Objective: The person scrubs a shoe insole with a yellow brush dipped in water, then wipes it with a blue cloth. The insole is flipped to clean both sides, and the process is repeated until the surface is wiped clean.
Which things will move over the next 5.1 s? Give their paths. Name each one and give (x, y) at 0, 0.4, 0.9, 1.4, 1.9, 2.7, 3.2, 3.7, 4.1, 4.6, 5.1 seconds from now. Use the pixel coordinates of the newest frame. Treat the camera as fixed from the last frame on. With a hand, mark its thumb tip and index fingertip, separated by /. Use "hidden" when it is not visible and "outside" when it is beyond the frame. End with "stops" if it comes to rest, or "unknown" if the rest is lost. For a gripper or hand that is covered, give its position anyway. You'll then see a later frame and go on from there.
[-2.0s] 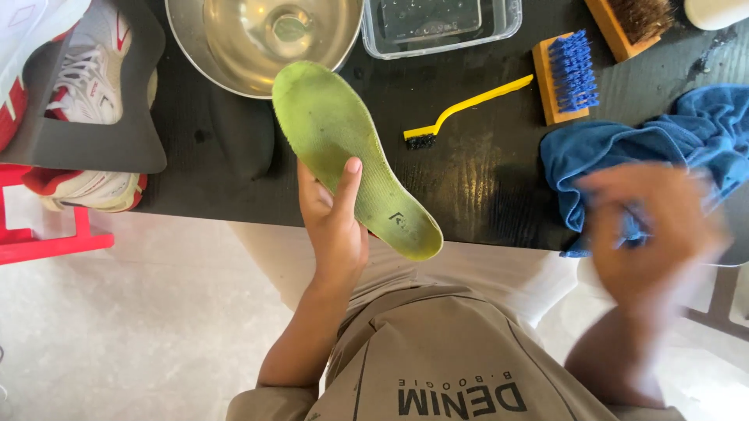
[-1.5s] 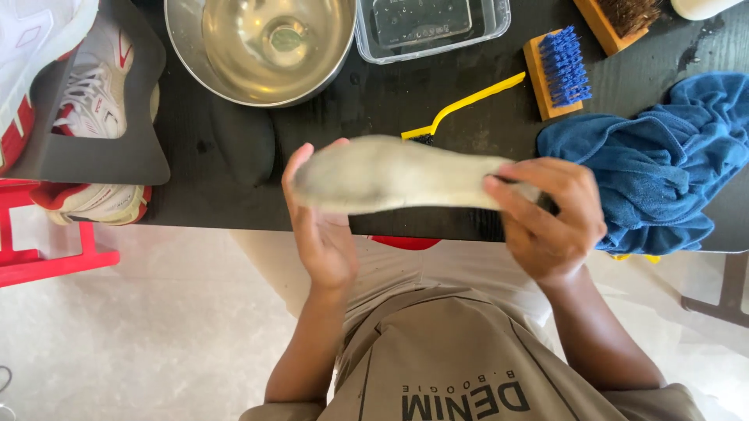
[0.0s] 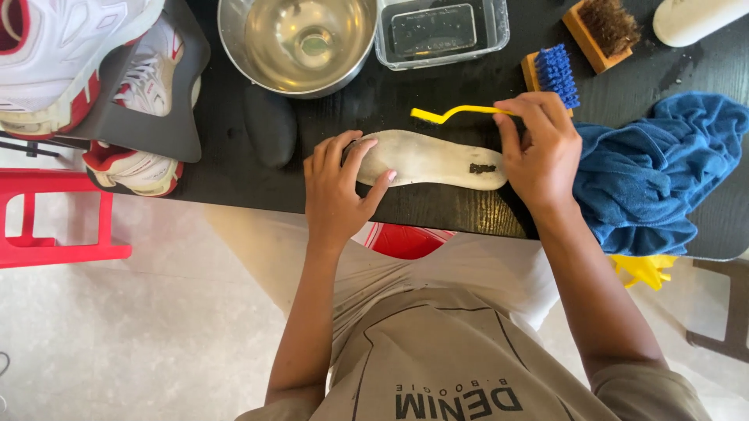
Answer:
green and white shoe insole: (426, 160) (428, 164) (455, 184) stops
yellow long-handled brush: (472, 109) (499, 91) (394, 31) (365, 85) (363, 87) (368, 90) outside (495, 33) (494, 41) (499, 47) (495, 54)
left hand: (394, 172)/(375, 143) (392, 169)/(374, 141) (349, 123)/(326, 87) (352, 122)/(341, 96) (346, 121)/(340, 101) (346, 120)/(338, 100) (388, 127)/(391, 110) (467, 87)/(482, 65) (473, 84)/(480, 74) (456, 84)/(451, 77) (450, 89)/(442, 77)
right hand: (499, 112)/(498, 106) (517, 114)/(524, 110) (426, 64)/(432, 51) (381, 100)/(387, 92) (374, 114)/(379, 101) (393, 112)/(385, 104) (548, 24)/(562, 27) (510, 52)/(514, 49) (508, 58)/(510, 57) (506, 67)/(523, 62) (502, 75)/(517, 67)

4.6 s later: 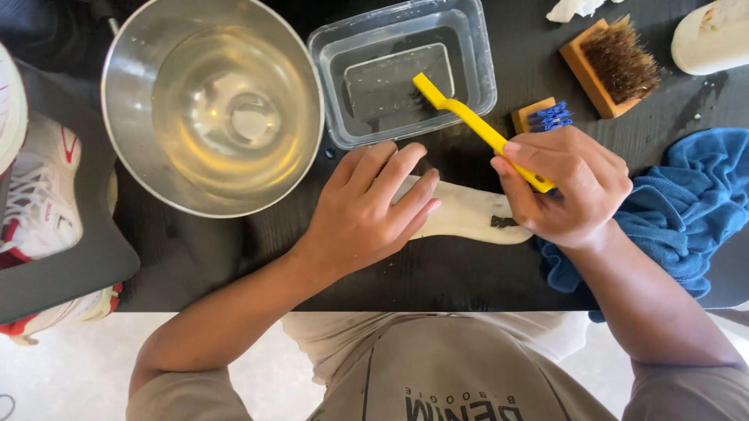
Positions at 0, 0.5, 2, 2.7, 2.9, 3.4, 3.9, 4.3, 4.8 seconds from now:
green and white shoe insole: (449, 210) (449, 210) (442, 212) (441, 211) (440, 211) (434, 210) (437, 204) stops
yellow long-handled brush: (483, 129) (479, 135) (538, 152) (458, 227) (493, 214) (453, 230) (476, 221) (494, 215) (469, 218)
wooden brush with blue bristles: (543, 120) (543, 120) (543, 120) (543, 120) (543, 120) (543, 120) (543, 120) (534, 138) (530, 140)
left hand: (433, 185)/(426, 178) (427, 186)/(415, 176) (403, 235)/(383, 204) (340, 223)/(356, 222) (336, 221)/(360, 217) (337, 217)/(363, 209) (348, 217)/(374, 195) (338, 219)/(365, 207) (339, 218)/(374, 193)
right hand: (494, 154)/(517, 155) (490, 162)/(509, 159) (571, 149)/(594, 141) (476, 230)/(460, 220) (500, 231)/(494, 209) (454, 236)/(458, 223) (483, 233)/(486, 222) (499, 223)/(498, 210) (475, 224)/(475, 213)

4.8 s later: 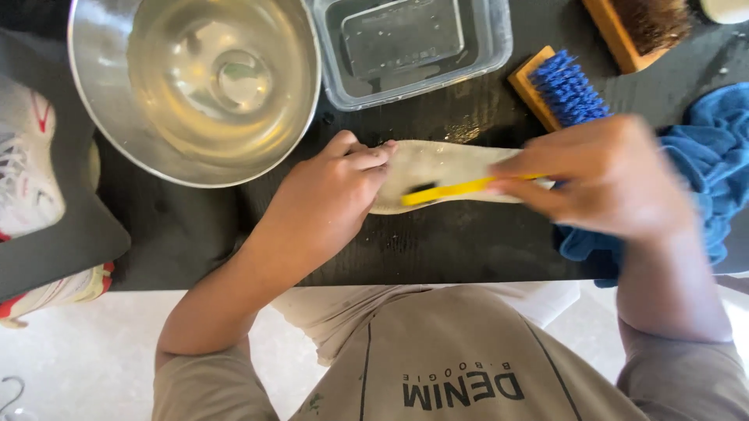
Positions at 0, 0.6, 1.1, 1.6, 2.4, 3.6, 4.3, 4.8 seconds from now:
yellow long-handled brush: (486, 184) (494, 171) (501, 154) (473, 180) (473, 180) (461, 202) (469, 202) (449, 202)
left hand: (343, 188)/(380, 160) (345, 186)/(378, 164) (346, 183)/(370, 177) (361, 180)/(349, 200) (361, 188)/(352, 196) (331, 198)/(351, 198) (342, 186)/(344, 205) (342, 185)/(347, 203)
right hand: (493, 190)/(493, 178) (499, 178)/(500, 166) (508, 157)/(511, 150) (487, 192)/(488, 181) (485, 191)/(488, 179) (461, 214)/(463, 204) (472, 206)/(473, 197) (453, 210)/(453, 195)

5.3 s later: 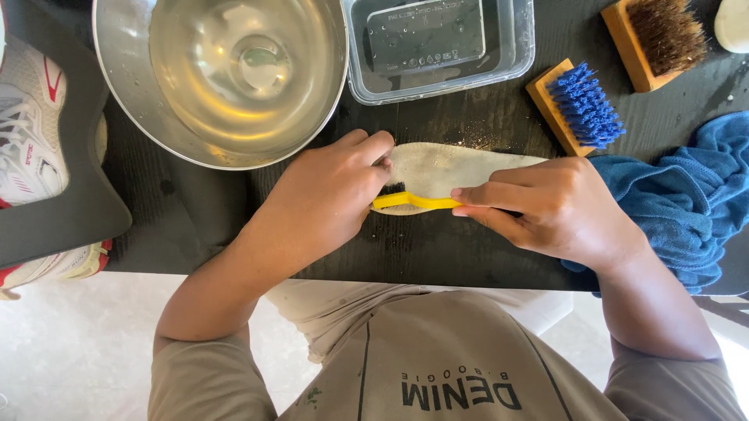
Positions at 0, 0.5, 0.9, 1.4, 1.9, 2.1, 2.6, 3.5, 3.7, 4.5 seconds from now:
yellow long-handled brush: (456, 202) (462, 210) (464, 190) (496, 182) (488, 177) (483, 179) (472, 199) (448, 217) (449, 206) (447, 215)
left hand: (353, 181)/(361, 195) (350, 181)/(355, 200) (344, 185)/(358, 200) (374, 204)/(360, 196) (371, 196)/(387, 157) (370, 195)/(385, 165) (370, 192)/(389, 159) (371, 202)/(395, 152) (373, 203)/(394, 155) (379, 208)/(398, 155)
right hand: (461, 210)/(462, 197) (463, 219)/(466, 203) (468, 198)/(475, 183) (512, 181)/(517, 172) (514, 176)/(509, 177) (508, 178)/(504, 185) (479, 205)/(484, 204) (431, 218)/(437, 215) (442, 211)/(459, 219) (444, 213)/(445, 215)

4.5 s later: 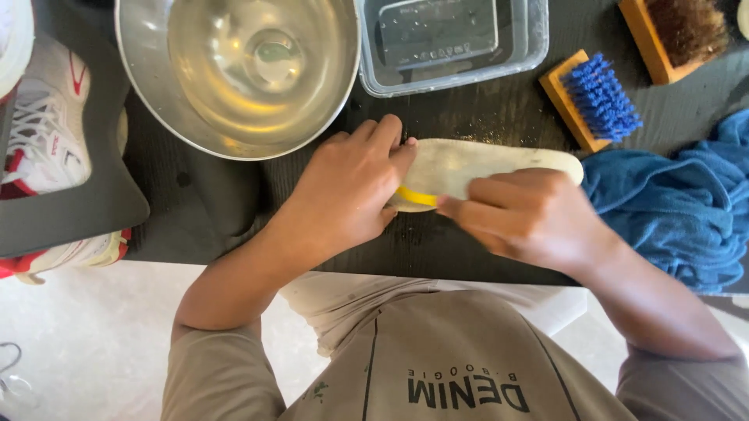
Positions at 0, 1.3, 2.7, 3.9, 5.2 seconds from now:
yellow long-handled brush: (452, 205) (435, 208) (459, 190) (502, 167) (496, 180)
left hand: (385, 200)/(403, 146) (368, 197)/(403, 145) (365, 190)/(402, 150) (379, 192)/(406, 148) (380, 190)/(388, 165)
right hand: (450, 203)/(450, 205) (440, 207)/(430, 205) (456, 193)/(459, 191) (504, 178)/(502, 164) (504, 193)/(499, 175)

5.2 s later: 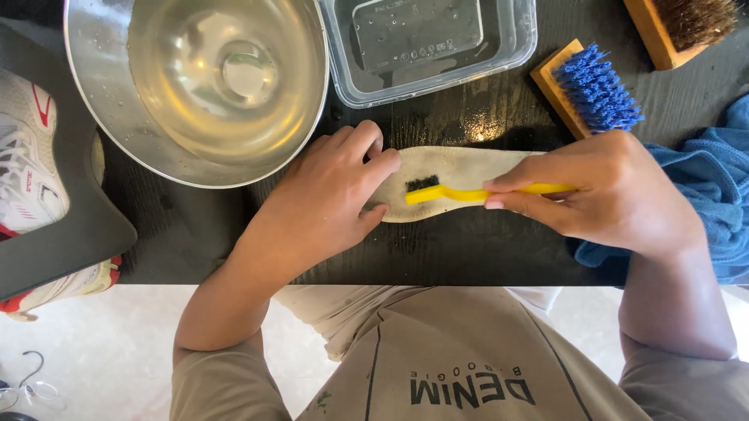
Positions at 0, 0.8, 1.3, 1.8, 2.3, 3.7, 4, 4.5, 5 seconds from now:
yellow long-handled brush: (491, 193) (486, 199) (474, 184) (474, 198) (496, 188) (485, 159) (517, 182) (499, 196) (506, 179)
left hand: (373, 203)/(379, 179) (373, 205)/(376, 181) (371, 202)/(376, 179) (365, 205)/(374, 180) (369, 212)/(369, 185) (372, 220)/(374, 176) stops
right hand: (500, 207)/(495, 187) (488, 211)/(489, 196) (477, 191)/(485, 178) (477, 207)/(476, 192) (496, 199)/(501, 187) (488, 172)/(492, 155) (515, 186)/(520, 181) (500, 206)/(502, 195) (512, 181)/(519, 177)

